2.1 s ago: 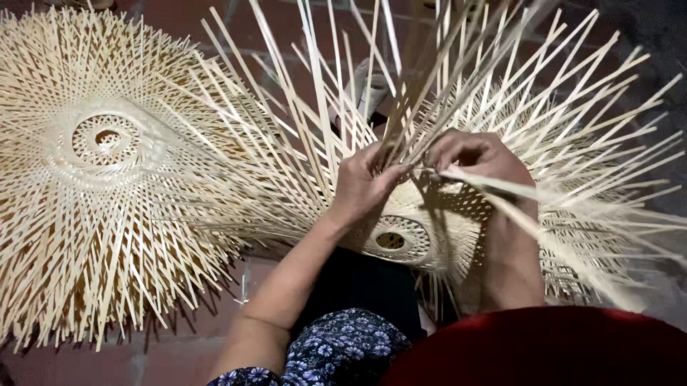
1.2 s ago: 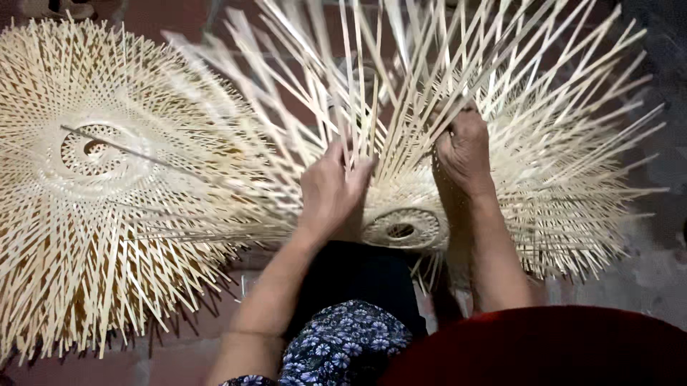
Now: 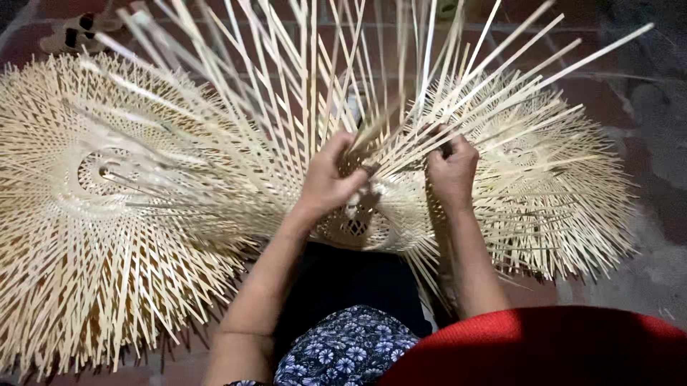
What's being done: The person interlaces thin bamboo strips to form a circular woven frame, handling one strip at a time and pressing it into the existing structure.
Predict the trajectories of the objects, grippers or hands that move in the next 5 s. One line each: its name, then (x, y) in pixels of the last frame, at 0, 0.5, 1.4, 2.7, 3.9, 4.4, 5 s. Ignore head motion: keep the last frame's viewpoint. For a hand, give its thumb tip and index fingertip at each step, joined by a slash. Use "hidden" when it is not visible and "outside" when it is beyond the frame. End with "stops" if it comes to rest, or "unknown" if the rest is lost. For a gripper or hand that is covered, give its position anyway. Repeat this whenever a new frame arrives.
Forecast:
circular woven bamboo frame with long loose strips: (370, 212) (380, 225) (374, 226) (368, 225) stops
left hand: (372, 171)/(366, 141) (382, 181)/(376, 150) (395, 183)/(395, 181) (392, 184)/(390, 175) (388, 185)/(387, 174) (376, 180)/(379, 164) (396, 182)/(391, 174)
right hand: (435, 152)/(430, 131) (421, 157)/(415, 160) (395, 170)/(394, 151) (385, 166)/(385, 154) (382, 164)/(380, 151) (398, 132)/(411, 116) (376, 162)/(373, 147)

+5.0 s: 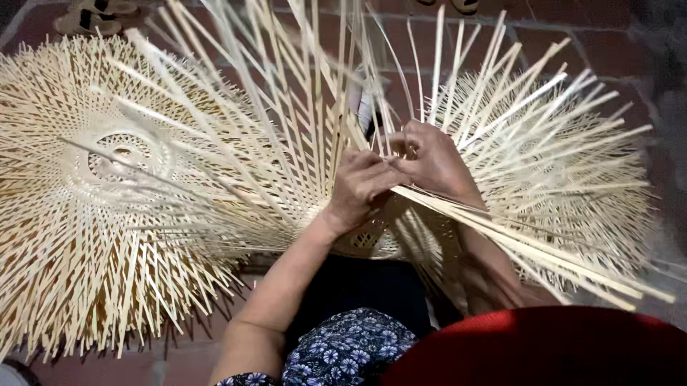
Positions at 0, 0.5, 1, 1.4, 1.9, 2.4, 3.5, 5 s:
left hand: (411, 185)/(406, 176) (391, 173)/(388, 164) (395, 174)/(394, 156) (402, 186)/(398, 174) (400, 182)/(397, 172) (398, 178)/(397, 174) (391, 176)/(389, 154) (399, 186)/(387, 159)
right hand: (391, 164)/(389, 148) (411, 146)/(413, 123) (401, 142)/(402, 130) (404, 145)/(405, 135) (401, 152)/(401, 142) (392, 154)/(391, 144) (416, 161)/(407, 142) (430, 137)/(428, 135)

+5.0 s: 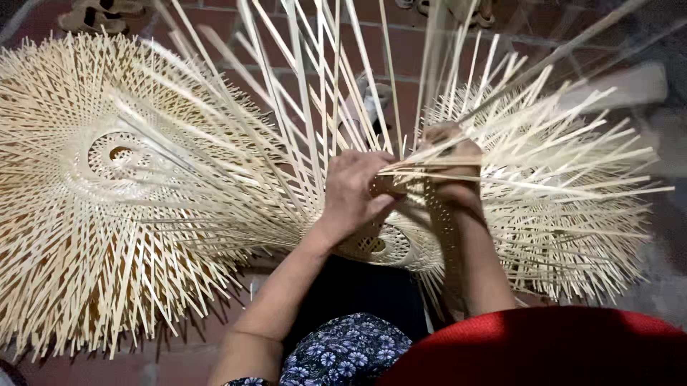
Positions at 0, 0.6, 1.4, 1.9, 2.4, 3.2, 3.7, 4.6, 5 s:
left hand: (401, 191)/(391, 164) (402, 188)/(402, 180) (408, 193)/(399, 181) (410, 190)/(402, 181) (388, 183)/(389, 168) (411, 196)/(404, 187) (386, 178)/(387, 166) (404, 182)/(400, 173) (399, 183)/(396, 172)
right hand: (432, 143)/(430, 141) (400, 173)/(403, 155) (415, 151)/(418, 135) (399, 168)/(401, 154) (433, 163)/(428, 152) (390, 179)/(392, 164) (426, 160)/(421, 147) (409, 142)/(406, 131) (402, 160)/(402, 150)

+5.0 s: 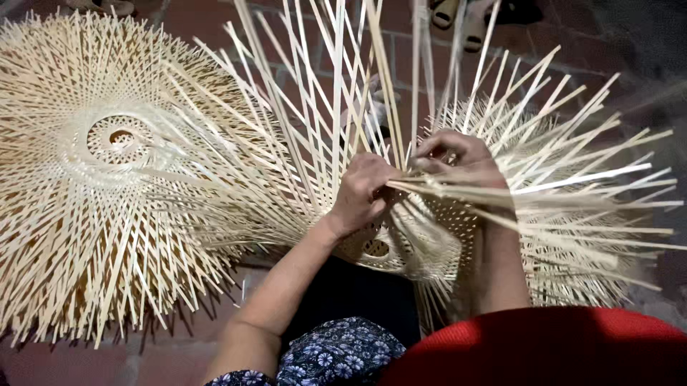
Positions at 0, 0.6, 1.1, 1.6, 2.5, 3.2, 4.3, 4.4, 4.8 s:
circular woven bamboo frame with long loose strips: (389, 236) (392, 233) (388, 237) (397, 235) (398, 236) stops
left hand: (411, 189)/(409, 178) (406, 190)/(405, 180) (397, 177)/(392, 167) (391, 171)/(373, 138) (412, 188)/(400, 164) (421, 193)/(415, 187) (410, 189)/(412, 181) (416, 192)/(414, 185) (414, 196)/(414, 189)
right hand: (416, 167)/(416, 157) (406, 175)/(411, 168) (443, 189)/(432, 184) (426, 161)/(423, 138) (433, 151)/(430, 156) (434, 150)/(431, 152) (436, 155)/(438, 144) (433, 162)/(433, 147) (431, 146)/(431, 140)

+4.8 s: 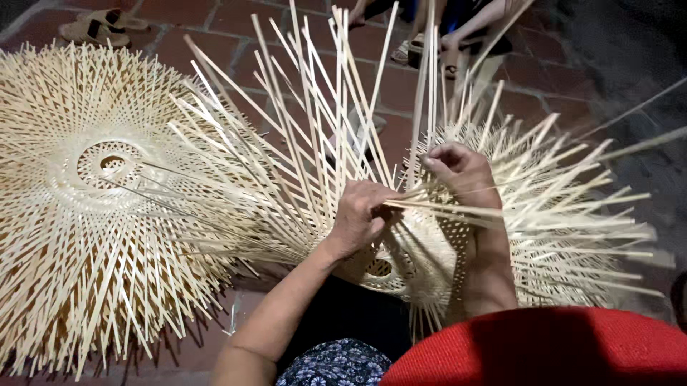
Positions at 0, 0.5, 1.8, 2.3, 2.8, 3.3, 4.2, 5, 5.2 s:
circular woven bamboo frame with long loose strips: (392, 253) (392, 251) (393, 251) (391, 254) (389, 253) (396, 256) (409, 221) (369, 231) (358, 213)
left hand: (405, 208)/(405, 202) (412, 207)/(410, 202) (397, 204)/(401, 195) (401, 209)/(405, 198) (401, 201)/(400, 195) (381, 209)/(389, 188) (375, 150)/(371, 149) (362, 173)/(356, 174) (325, 158)/(320, 162)
right hand: (420, 160)/(420, 154) (424, 164)/(426, 158) (432, 167)/(435, 143) (431, 171)/(431, 166) (430, 196)/(427, 190) (401, 175)/(399, 163) (462, 138)/(460, 141) (423, 191)/(426, 180) (407, 208)/(419, 189)

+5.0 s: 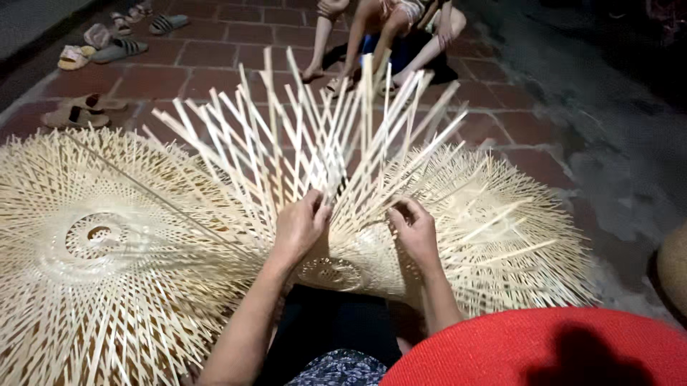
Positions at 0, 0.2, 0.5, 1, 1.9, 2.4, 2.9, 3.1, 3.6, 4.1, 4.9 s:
circular woven bamboo frame with long loose strips: (346, 255) (332, 240) (302, 207) (250, 207) (226, 217) (251, 228) (323, 136) (367, 94) (348, 251) (333, 206) (321, 283)
left hand: (328, 202)/(323, 203) (293, 194)/(289, 198) (223, 187)/(221, 190) (148, 208)/(144, 220) (112, 229)/(120, 234) (152, 221)/(150, 226) (275, 64)/(278, 66) (353, 48)/(347, 56) (337, 202)/(335, 200) (298, 165)/(300, 165) (293, 231)/(283, 223)
right hand: (390, 208)/(390, 197) (376, 227)/(383, 207) (365, 247)/(374, 219) (415, 321)/(391, 298) (434, 293)/(424, 254) (399, 287)/(393, 248) (372, 165)/(374, 143) (393, 147)/(395, 116) (406, 242)/(414, 225) (381, 154)/(410, 124) (353, 220)/(370, 201)

